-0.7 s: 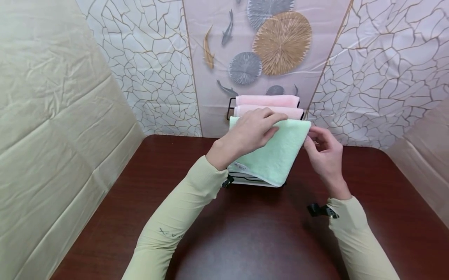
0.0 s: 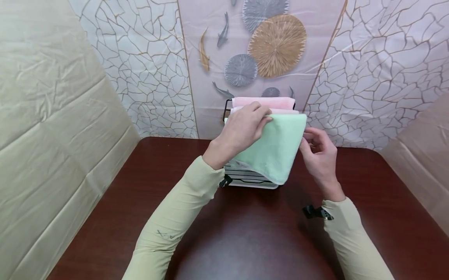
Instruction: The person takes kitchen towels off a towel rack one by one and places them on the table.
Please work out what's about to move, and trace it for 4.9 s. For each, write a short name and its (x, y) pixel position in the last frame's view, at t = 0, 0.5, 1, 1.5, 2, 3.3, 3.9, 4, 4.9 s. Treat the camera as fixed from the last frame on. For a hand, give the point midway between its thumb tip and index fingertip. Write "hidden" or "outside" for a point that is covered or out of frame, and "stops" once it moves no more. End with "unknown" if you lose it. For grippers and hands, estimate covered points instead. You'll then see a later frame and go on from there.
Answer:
mint green towel: (265, 146) (267, 129) (262, 116) (244, 117) (224, 135) (175, 168) (177, 165) (179, 167) (171, 166)
left hand: (274, 118) (270, 100) (259, 82) (233, 78) (206, 103) (183, 145) (184, 140) (183, 138) (199, 119)

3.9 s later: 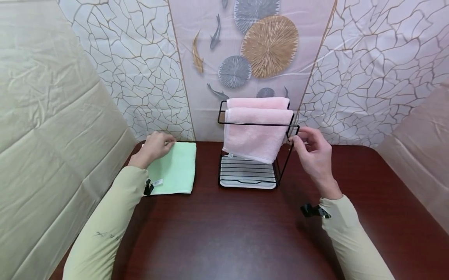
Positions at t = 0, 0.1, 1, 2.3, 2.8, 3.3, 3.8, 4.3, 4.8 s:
mint green towel: (170, 168) (173, 169) (158, 169) stops
pale peach-pink towel: (256, 135) (256, 135) (256, 135) (256, 135) (256, 134) (256, 134) (259, 115) (258, 100) (254, 80)
left hand: (180, 142) (179, 140) (194, 121) (259, 103) (263, 113) (263, 113) (260, 95) (257, 76) (243, 49)

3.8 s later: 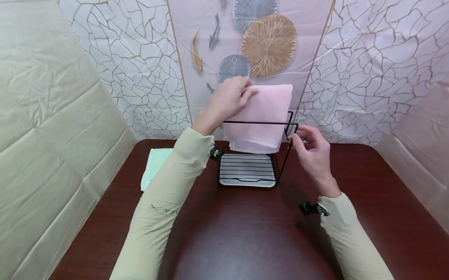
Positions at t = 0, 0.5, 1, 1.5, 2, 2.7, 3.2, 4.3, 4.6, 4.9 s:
pale peach-pink towel: (257, 114) (256, 98) (252, 78) (232, 91) (202, 133) (163, 198) (127, 238) (138, 217) (119, 220) (119, 220)
left hand: (259, 94) (255, 75) (242, 49) (219, 54) (191, 99) (165, 169) (131, 208) (154, 185) (157, 177) (162, 161)

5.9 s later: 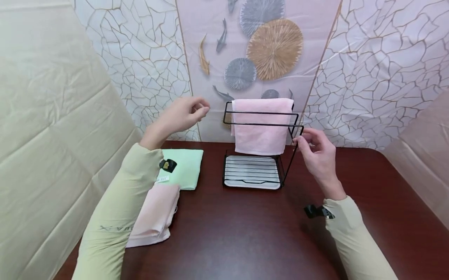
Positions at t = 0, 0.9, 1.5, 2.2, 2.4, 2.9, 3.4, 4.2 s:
pink towel: (261, 127) (261, 127) (261, 128) (261, 123) (263, 118) (262, 105) (266, 95) (277, 87)
left hand: (214, 111) (261, 99) (263, 102) (263, 101) (264, 94) (261, 77) (266, 67) (273, 49)

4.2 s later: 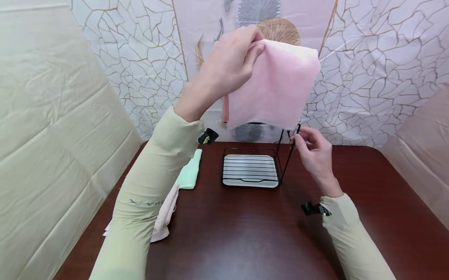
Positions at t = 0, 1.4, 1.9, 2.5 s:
pink towel: (271, 86) (238, 195) (227, 237) (215, 232)
left hand: (267, 49) (235, 165) (233, 206) (219, 198)

